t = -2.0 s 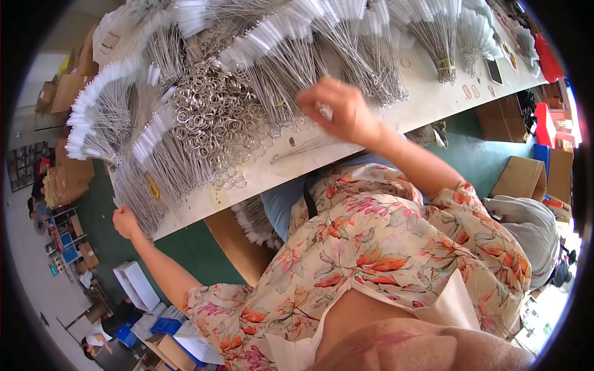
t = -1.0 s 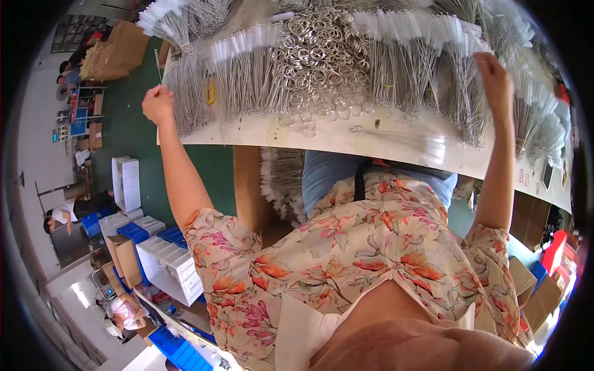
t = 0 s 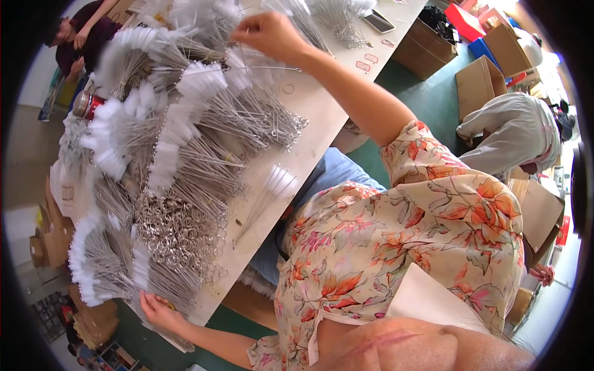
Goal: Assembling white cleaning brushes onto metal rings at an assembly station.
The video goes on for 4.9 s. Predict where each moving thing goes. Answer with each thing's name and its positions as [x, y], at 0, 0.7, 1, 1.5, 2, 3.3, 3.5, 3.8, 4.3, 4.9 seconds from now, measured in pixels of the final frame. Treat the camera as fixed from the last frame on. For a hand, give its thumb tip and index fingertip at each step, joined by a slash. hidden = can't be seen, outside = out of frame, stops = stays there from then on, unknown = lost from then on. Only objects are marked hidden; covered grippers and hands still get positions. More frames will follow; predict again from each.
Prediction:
set of white brushes on a metal ring: [265, 202] [265, 202] [265, 202] [265, 202] hidden [231, 253] [238, 247] [241, 239] [221, 244] [215, 246]
bunch of white wire brushes: [139, 290] [149, 278] [146, 231] [248, 243] [233, 224] [246, 252] [249, 249] [241, 239] [215, 242] hidden
left hand: [147, 294]/[143, 289] [167, 288]/[169, 279] [177, 236]/[173, 221] [221, 202]/[213, 197] [267, 241]/[216, 192] [219, 263]/[215, 254] [224, 258]/[218, 247] [218, 250]/[197, 242] [207, 256]/[185, 246] [208, 255]/[183, 251]
right hand: [236, 33]/[243, 34] outside [234, 11]/[228, 29] [210, 167]/[204, 177] [238, 219]/[239, 218] [245, 250]/[249, 252] [246, 246]/[253, 251] [221, 237]/[225, 243] [219, 242]/[220, 240] [209, 246]/[212, 246]

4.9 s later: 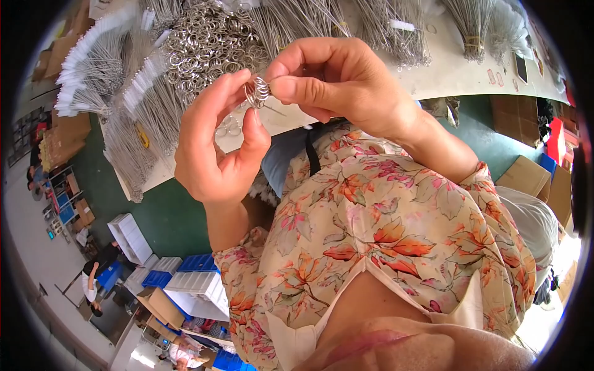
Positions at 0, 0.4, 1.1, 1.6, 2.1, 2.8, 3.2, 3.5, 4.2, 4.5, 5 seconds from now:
set of white brushes on a metal ring: [263, 98] [238, 94] [220, 99] [180, 114] [164, 118] [150, 154] [204, 210] [255, 192] hidden hidden hidden
left hand: [254, 102]/[227, 73] [235, 101]/[183, 70] [187, 94]/[146, 58] [133, 109]/[143, 90] [125, 119]/[136, 108] [89, 176]/[96, 156] [180, 199]/[186, 197] [264, 170]/[263, 168] [156, 185]/[165, 174] [88, 75]/[90, 75] [81, 63]/[78, 70]
right hand: [276, 88]/[273, 93] [248, 87]/[249, 94] [217, 90]/[220, 87] [176, 102]/[180, 103] [146, 106]/[151, 116] [145, 151]/[145, 144] [256, 147]/[254, 143] [267, 146]/[263, 144] [257, 146]/[251, 143] [285, 28]/[279, 23] outside

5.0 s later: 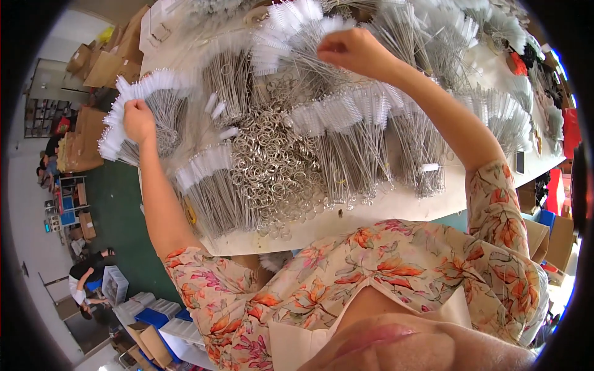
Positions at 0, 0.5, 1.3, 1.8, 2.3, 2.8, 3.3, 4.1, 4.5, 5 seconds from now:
set of white wire cleaning brushes: hidden [185, 58] [178, 65] [209, 118] [183, 209] [196, 216] [207, 219] [215, 215] [222, 215] [231, 188]
left hand: [143, 101]/[139, 106] [183, 73]/[185, 75] [195, 81]/[197, 82] [185, 127]/[186, 128] [197, 223]/[203, 212] [212, 231]/[223, 222] [223, 232]/[233, 225] [230, 229]/[238, 223] [237, 228]/[244, 220] [250, 203]/[259, 193]
right hand: [323, 58]/[324, 53] [299, 44]/[300, 41] [324, 34]/[327, 28] [305, 29]/[314, 28] [433, 9]/[432, 8] [434, 26]/[446, 27] [454, 12]/[459, 15] [428, 16]/[425, 15] [407, 29]/[415, 30] outside/[367, 6]

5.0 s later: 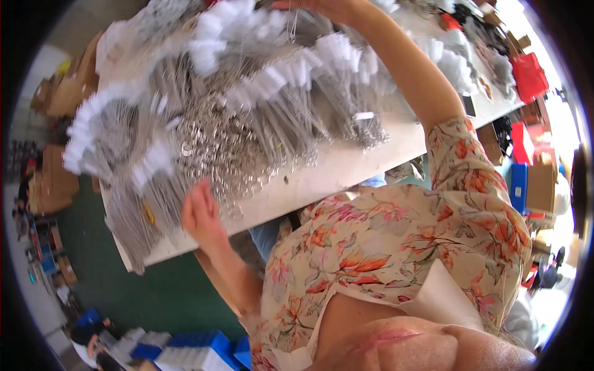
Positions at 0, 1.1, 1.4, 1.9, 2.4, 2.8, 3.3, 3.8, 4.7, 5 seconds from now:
set of white wire cleaning brushes: [174, 173] [325, 157] [318, 202] [353, 141] [297, 166] [300, 174] [317, 151] [254, 187] [319, 171] [319, 171]
metal ring: hidden hidden hidden [223, 158] [246, 162] [258, 179] [255, 184] [248, 187] [280, 196] [280, 196]
left hand: [195, 187]/[203, 178] [289, 202]/[256, 153] [296, 209]/[284, 197] [226, 155]/[220, 161] [240, 163]/[242, 157] [253, 174]/[246, 160] [256, 190]/[247, 169] [247, 194]/[237, 171] [125, 215]/[124, 218] [121, 217]/[121, 220]
right hand: outside [276, 191]/[274, 190] [298, 203]/[306, 212] [315, 182]/[312, 176] [265, 185]/[260, 178] [275, 192]/[269, 183] [282, 200]/[276, 193] [260, 191]/[259, 189] [304, 109]/[303, 105] [297, 88]/[301, 82]

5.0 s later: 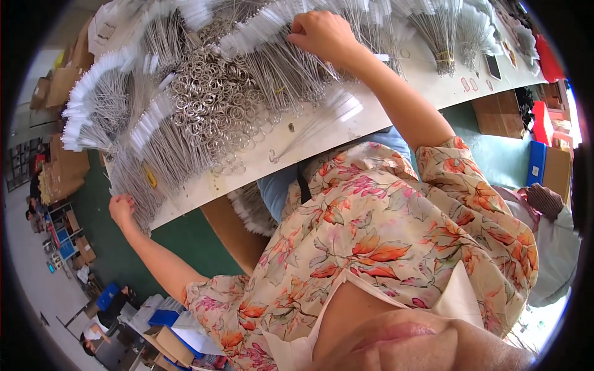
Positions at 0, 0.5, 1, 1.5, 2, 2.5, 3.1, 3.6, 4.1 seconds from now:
bunch of white wire brushes: hidden [151, 133] [138, 136] [109, 129] [140, 113] [223, 114] [316, 114] [282, 127] [316, 163]
left hand: [124, 192]/[125, 196] [155, 139]/[151, 145] [148, 148]/[146, 151] [122, 145]/[121, 137] [150, 130]/[159, 119] [262, 68]/[256, 59] [311, 108]/[309, 100] [284, 145]/[270, 110] [313, 162]/[299, 152]
right hand: [294, 35]/[299, 29] outside [395, 58]/[395, 58] [503, 38]/[498, 35] [503, 3]/[503, 3] [286, 57]/[268, 52] [304, 42]/[288, 56] [285, 129]/[288, 138] [312, 152]/[317, 164]

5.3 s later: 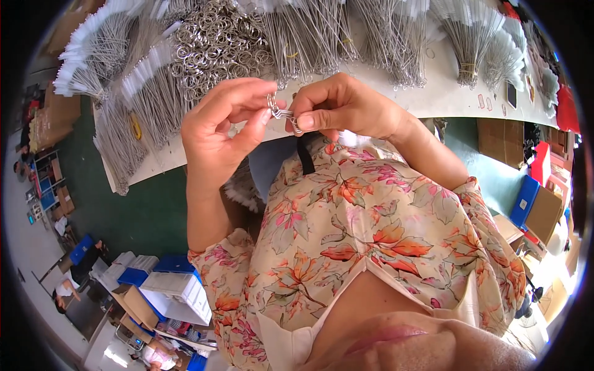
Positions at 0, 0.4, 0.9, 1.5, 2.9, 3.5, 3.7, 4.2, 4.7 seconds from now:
set of white wire cleaning brushes: [280, 112] [278, 88] [282, 96] [255, 95] [228, 205] hidden hidden hidden hidden
metal ring: [272, 102] [269, 80] [258, 78] [232, 82] hidden hidden hidden hidden hidden
left hand: [266, 113]/[274, 92] [266, 91]/[253, 58] [255, 74]/[258, 47] [217, 77]/[221, 68] [243, 178]/[242, 177] [242, 180]/[241, 178] [163, 174]/[170, 160] [101, 48]/[97, 48] outside
right hand: [297, 122]/[296, 127] [283, 76]/[281, 85] [296, 81]/[281, 86] [266, 79]/[256, 84] [283, 132]/[282, 128] [276, 118]/[275, 114] [289, 65]/[286, 61] outside outside

